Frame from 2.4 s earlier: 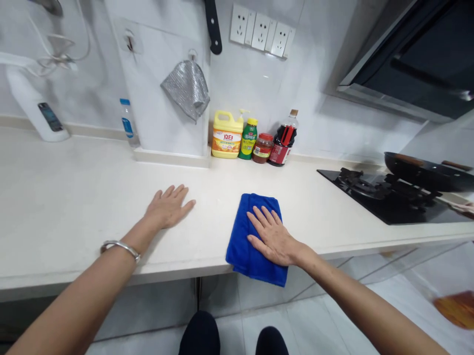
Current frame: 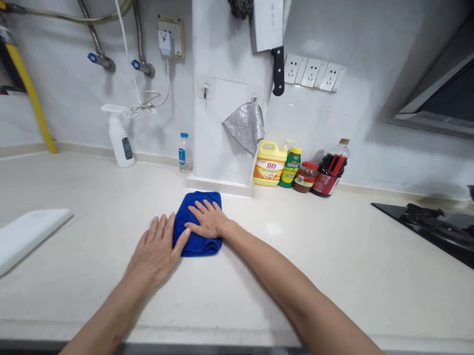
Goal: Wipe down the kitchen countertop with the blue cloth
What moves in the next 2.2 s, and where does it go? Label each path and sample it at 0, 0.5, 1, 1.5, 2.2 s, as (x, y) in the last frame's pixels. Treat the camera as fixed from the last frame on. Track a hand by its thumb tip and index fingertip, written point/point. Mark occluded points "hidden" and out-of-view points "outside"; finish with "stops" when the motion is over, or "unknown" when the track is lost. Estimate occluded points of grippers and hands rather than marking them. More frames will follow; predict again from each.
blue cloth: (198, 225) (242, 216) (314, 230) (287, 272) (177, 225)
right hand: (183, 225)/(190, 207) (234, 215)/(235, 202) (307, 227)/(308, 215) (274, 270)/(274, 240) (157, 228)/(165, 208)

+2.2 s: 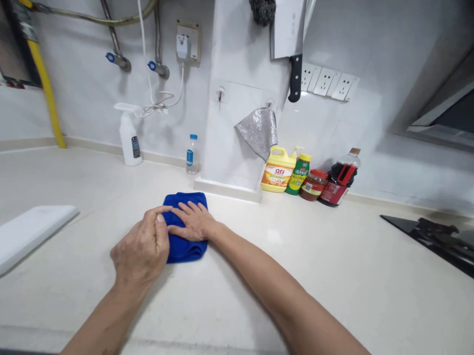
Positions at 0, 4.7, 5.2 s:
blue cloth: (184, 228) (362, 238) (276, 223)
right hand: (164, 230)/(172, 210) (362, 231)/(374, 234) (279, 214)/(286, 208)

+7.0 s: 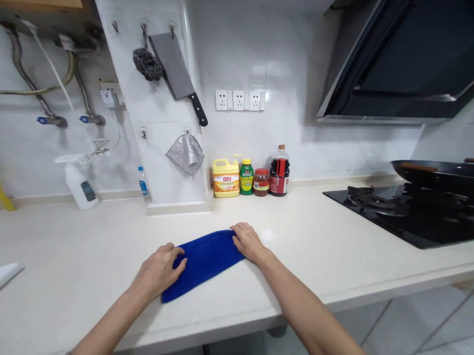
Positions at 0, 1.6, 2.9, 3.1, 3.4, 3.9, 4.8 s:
blue cloth: (205, 260) (202, 229) (213, 247) (213, 246) (212, 247) (209, 247) (200, 192)
right hand: (234, 237)/(230, 230) (254, 181)/(253, 182) (243, 220)/(240, 222) (243, 223)/(241, 224) (238, 224)/(233, 218) (228, 235)/(229, 231) (255, 215)/(250, 214)

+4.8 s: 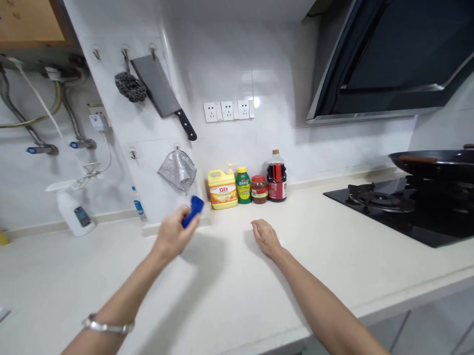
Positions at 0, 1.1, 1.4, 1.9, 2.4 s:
blue cloth: (193, 211) (209, 266) (212, 263) (202, 269) (206, 269)
left hand: (200, 220)/(194, 225) (202, 248)/(201, 249) (204, 247)/(204, 246) (184, 244)/(192, 247) (184, 249)/(185, 246)
right hand: (255, 226)/(250, 225) (254, 235)/(249, 235) (255, 237)/(250, 236) (211, 262)/(202, 254) (189, 277)/(191, 259)

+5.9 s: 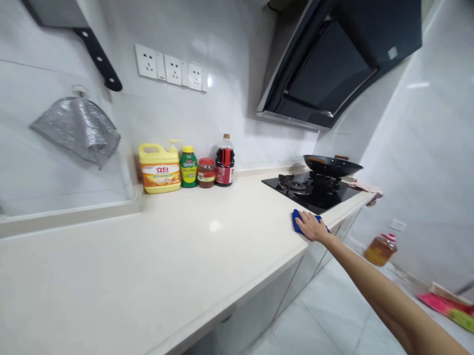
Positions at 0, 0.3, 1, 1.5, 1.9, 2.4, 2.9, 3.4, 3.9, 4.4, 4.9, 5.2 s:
blue cloth: (308, 224) (284, 209) (171, 214) (155, 285) (164, 231) outside outside outside outside outside outside outside
right hand: (297, 219)/(299, 213) (275, 203)/(277, 203) (152, 215)/(161, 205) (137, 306)/(127, 277) (144, 234)/(156, 222) outside outside outside unknown

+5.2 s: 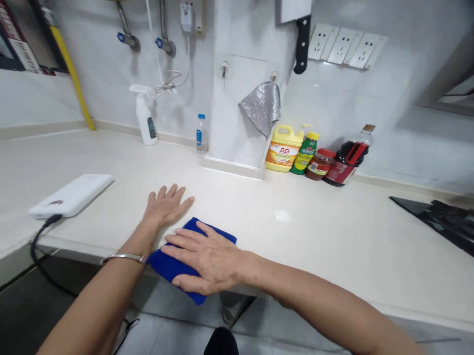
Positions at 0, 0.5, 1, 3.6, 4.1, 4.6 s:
blue cloth: (193, 258) (343, 283) (363, 270) (337, 243) (342, 208) (267, 205)
right hand: (169, 288)/(159, 250) (335, 299)/(312, 260) (351, 278)/(330, 246) (324, 243)/(311, 221) (328, 201)/(331, 195) (251, 203)/(251, 190)

